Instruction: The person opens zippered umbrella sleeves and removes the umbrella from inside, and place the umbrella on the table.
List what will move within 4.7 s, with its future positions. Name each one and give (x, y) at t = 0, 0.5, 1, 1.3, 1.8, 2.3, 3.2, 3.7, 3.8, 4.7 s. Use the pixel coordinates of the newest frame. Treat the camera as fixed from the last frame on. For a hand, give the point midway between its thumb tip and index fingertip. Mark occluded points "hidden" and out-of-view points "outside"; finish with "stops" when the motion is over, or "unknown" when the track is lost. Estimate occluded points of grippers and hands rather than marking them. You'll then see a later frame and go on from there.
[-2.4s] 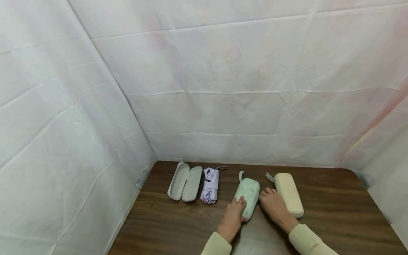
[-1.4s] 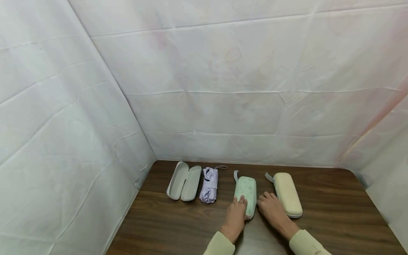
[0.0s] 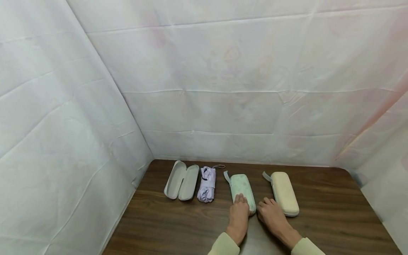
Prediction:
left hand: (248, 208) (248, 208) (247, 210) (250, 209) (252, 208) (253, 207) (245, 199) stops
right hand: (260, 213) (261, 213) (261, 215) (262, 216) (261, 217) (261, 218) (265, 217) stops

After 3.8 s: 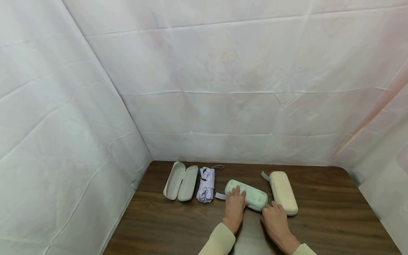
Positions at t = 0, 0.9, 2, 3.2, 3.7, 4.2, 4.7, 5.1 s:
right hand: (265, 219) (265, 219) (263, 213) (254, 213) (251, 213) (254, 197) (256, 198) (255, 200)

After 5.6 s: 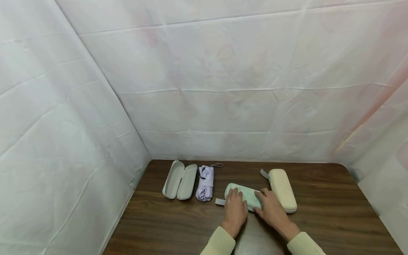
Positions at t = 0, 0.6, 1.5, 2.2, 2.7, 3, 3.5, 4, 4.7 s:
left hand: (243, 199) (244, 196) (245, 196) (246, 196) (245, 195) (245, 196) (245, 196) (251, 206) (253, 208)
right hand: (254, 202) (254, 205) (253, 209) (251, 210) (249, 212) (248, 213) (246, 215) (258, 212) (258, 210)

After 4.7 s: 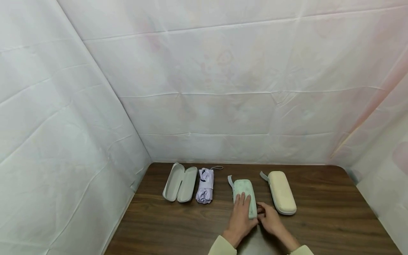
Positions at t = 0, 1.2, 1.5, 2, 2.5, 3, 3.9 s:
mint green zippered umbrella case: (245, 198) (243, 196) (243, 194) (240, 191) stops
left hand: (252, 209) (239, 198) (235, 198) (225, 197) (221, 198) stops
right hand: (258, 212) (258, 209) (259, 206) (260, 204) (260, 201) (244, 196) (244, 194)

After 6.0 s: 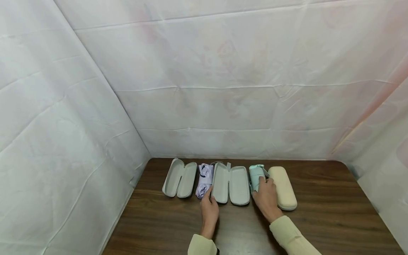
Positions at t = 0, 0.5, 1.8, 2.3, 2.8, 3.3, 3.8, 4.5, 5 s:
cream zippered umbrella case: (282, 188) (282, 188) (281, 188) (282, 188) (281, 188) (281, 188) (282, 189) (283, 195) (286, 198)

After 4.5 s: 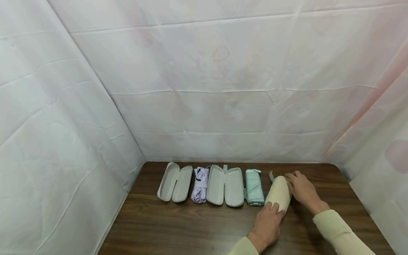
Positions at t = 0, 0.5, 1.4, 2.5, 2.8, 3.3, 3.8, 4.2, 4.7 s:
cream zippered umbrella case: (278, 197) (281, 200) (283, 201) stops

